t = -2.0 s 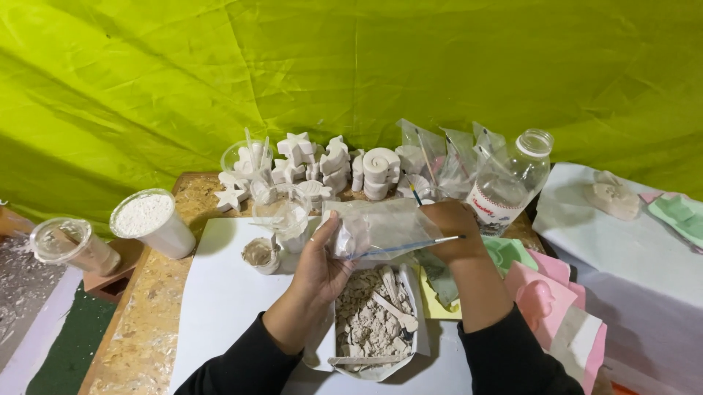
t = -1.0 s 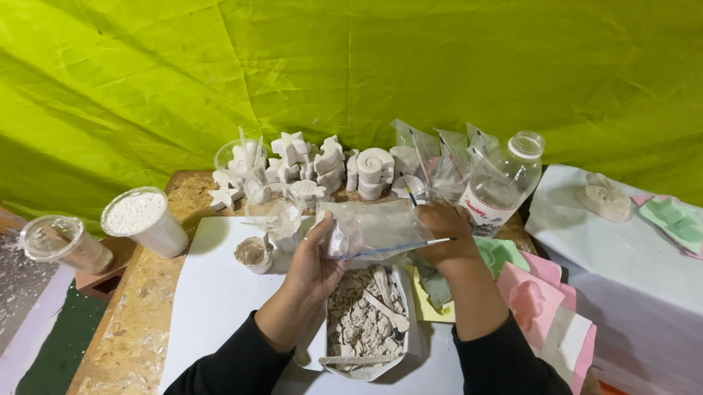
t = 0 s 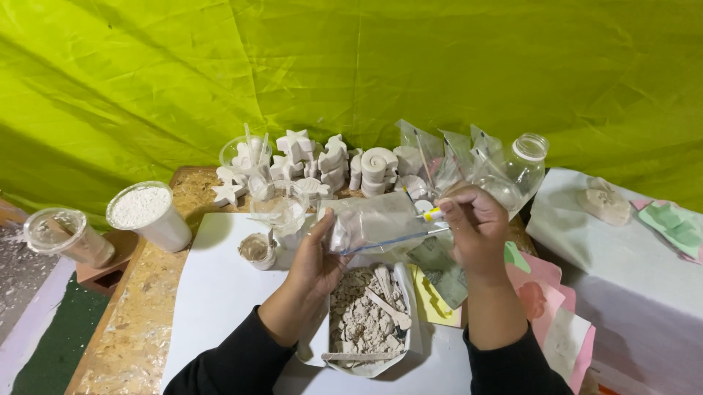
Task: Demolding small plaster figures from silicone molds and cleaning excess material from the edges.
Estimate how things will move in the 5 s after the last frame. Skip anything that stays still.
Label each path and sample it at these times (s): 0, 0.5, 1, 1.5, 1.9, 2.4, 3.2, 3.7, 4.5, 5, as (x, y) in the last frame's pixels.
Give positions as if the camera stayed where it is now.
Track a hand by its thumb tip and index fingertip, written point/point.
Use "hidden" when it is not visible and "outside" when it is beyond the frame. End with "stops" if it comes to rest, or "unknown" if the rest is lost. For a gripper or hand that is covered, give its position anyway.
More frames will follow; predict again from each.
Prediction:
clear plastic bag with blue brush and plaster figure: (376, 224) (380, 228) (367, 216) (395, 215) (381, 225) (375, 223) (374, 230) (372, 233) (372, 232) (364, 234)
small strip of paint pots: (431, 212) (401, 215) (378, 221) hidden hidden hidden hidden hidden hidden hidden
left hand: (327, 215)/(336, 223) (332, 216)/(337, 223) (315, 212)/(332, 217) (354, 223)/(353, 225) (378, 239)/(366, 230) (363, 225)/(352, 224) (356, 231)/(367, 234) (351, 228)/(364, 231) (350, 229)/(363, 234) (352, 231)/(363, 237)
right hand: (443, 199)/(449, 205) (432, 198)/(413, 205) (401, 234)/(403, 196) (436, 197)/(432, 186) (409, 214)/(397, 198) (390, 215)/(392, 201) (387, 221)/(391, 219) (389, 221)/(387, 227) (384, 225)/(382, 212) (377, 242)/(369, 235)

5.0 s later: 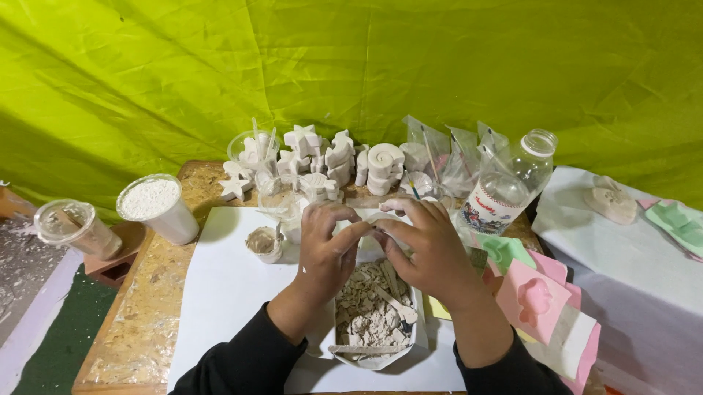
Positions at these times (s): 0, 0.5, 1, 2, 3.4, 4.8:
left hand: (359, 225)/(370, 231) (368, 229)/(375, 214) (369, 226)/(371, 215) (348, 206)/(350, 205) (360, 221)/(358, 210) (375, 227)/(377, 224)
right hand: (384, 236)/(376, 229) (373, 242)/(379, 224) (397, 226)/(392, 226) (403, 213)/(398, 201) (383, 233)/(376, 234) (384, 232)/(385, 219)

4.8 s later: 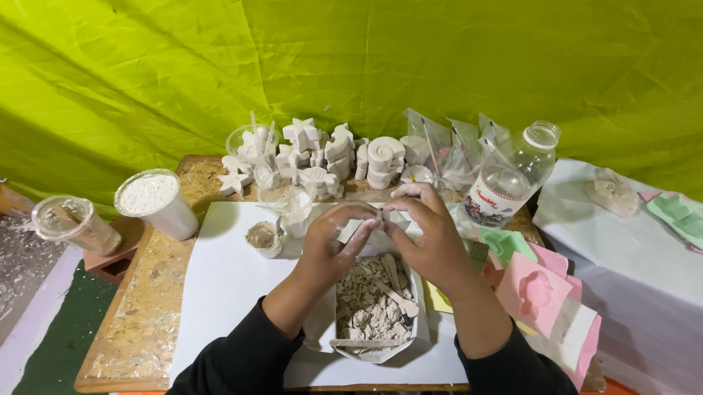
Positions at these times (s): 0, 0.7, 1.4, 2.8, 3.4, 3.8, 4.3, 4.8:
clear plastic bag with blue brush and plaster figure: (373, 230) (367, 228) (374, 221) (373, 216) (372, 220) stops
left hand: (375, 220)/(378, 217) (368, 218)/(367, 216) (352, 207)/(354, 207) (366, 208)/(361, 194) (355, 203)/(353, 202) (336, 198)/(333, 185) (343, 199)/(345, 187) (339, 200)/(343, 197)
right hand: (385, 225)/(386, 212) (377, 234)/(376, 223) (398, 214)/(408, 194) (381, 223)/(379, 211) (394, 210)/(408, 193) (400, 204)/(395, 202) (402, 202)/(394, 194) (399, 205)/(390, 201)

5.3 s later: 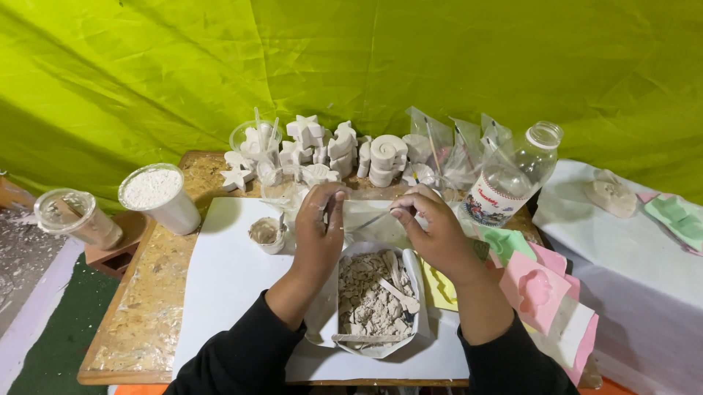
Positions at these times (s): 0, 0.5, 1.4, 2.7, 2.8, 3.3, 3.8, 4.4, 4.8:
clear plastic bag with blue brush and plaster figure: (370, 219) (371, 220) (383, 224) (624, 204) (631, 200) (562, 189) (545, 188) (556, 186) (556, 186)
pink silicone mold: (646, 197) (646, 197) (646, 197) (646, 197) (646, 197) (646, 197) (646, 197) (646, 197) outside
left hand: (338, 192)/(348, 190) (350, 194)/(352, 229) (376, 224)/(379, 218) (388, 238)/(393, 214) (386, 236)/(391, 213) (379, 235)/(389, 212) (382, 234)/(391, 216) (379, 232)/(384, 218) (379, 233)/(384, 219)
right hand: (395, 209)/(391, 207) (398, 205)/(389, 214) (401, 199)/(392, 207) (677, 168)/(661, 179) (682, 175)/(670, 178) (565, 159)/(558, 165) (531, 170)/(534, 161) (638, 217)/(637, 210) (683, 241)/(695, 237)

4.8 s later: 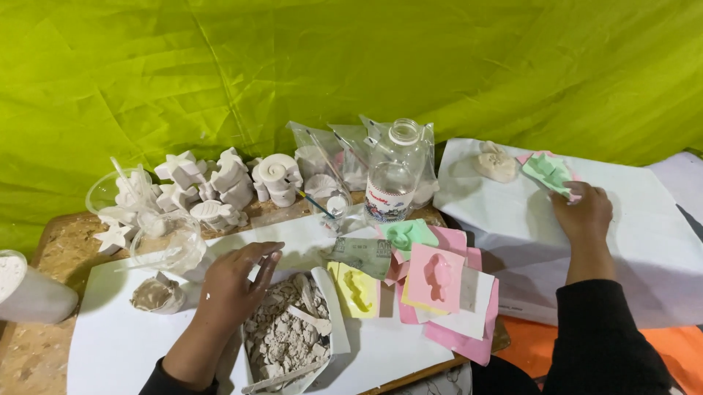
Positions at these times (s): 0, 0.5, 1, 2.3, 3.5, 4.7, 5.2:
green silicone mold with plaster figure: (548, 173) (549, 175) (542, 189) (540, 221) hidden (275, 286) (275, 271)
pink silicone mold: (565, 179) (568, 180) (555, 191) (554, 208) (299, 300) (390, 286) (482, 308)
left hand: (278, 261)/(281, 245) (277, 259)/(280, 245) (273, 261)/(277, 246) (273, 264)/(277, 244) (285, 279)/(274, 301) (268, 264)/(281, 261) (262, 247)/(268, 242)
right hand: (555, 192)/(564, 186) (571, 194)/(567, 202) (554, 206)/(547, 207) (555, 258)/(549, 222) (333, 300)/(344, 323) (429, 302)/(447, 303) (499, 314)/(520, 299)

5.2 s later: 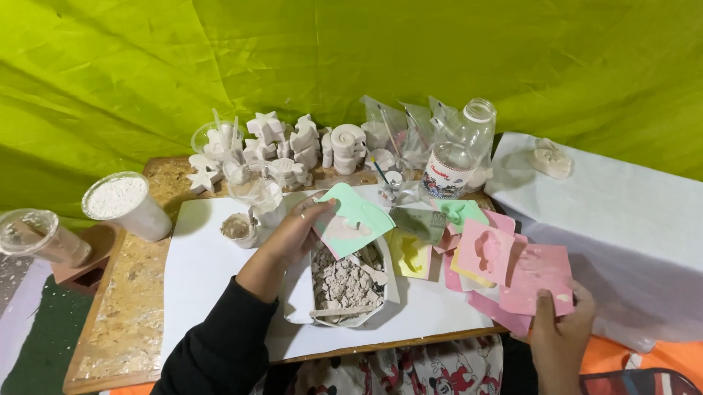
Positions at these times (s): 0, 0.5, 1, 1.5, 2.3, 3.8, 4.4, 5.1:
green silicone mold with plaster figure: (351, 221) (350, 212) (353, 208) (357, 217) (355, 234) (357, 234) (359, 232) (377, 216)
pink silicone mold: (537, 279) (531, 283) (519, 289) stops
left hand: (335, 203)/(337, 201) (330, 197)/(336, 197) (331, 193)/(337, 190) (337, 197)/(344, 196) (348, 209)/(350, 212) (344, 208)/(351, 211) (344, 204)/(352, 209) (327, 189)/(345, 210)
right hand: (547, 293)/(568, 284) (537, 307)/(532, 293) (574, 303)/(564, 301) (403, 247)/(410, 227) (379, 240)/(387, 242) (385, 237)/(390, 240) (386, 232)/(390, 237) (405, 229)/(408, 233)

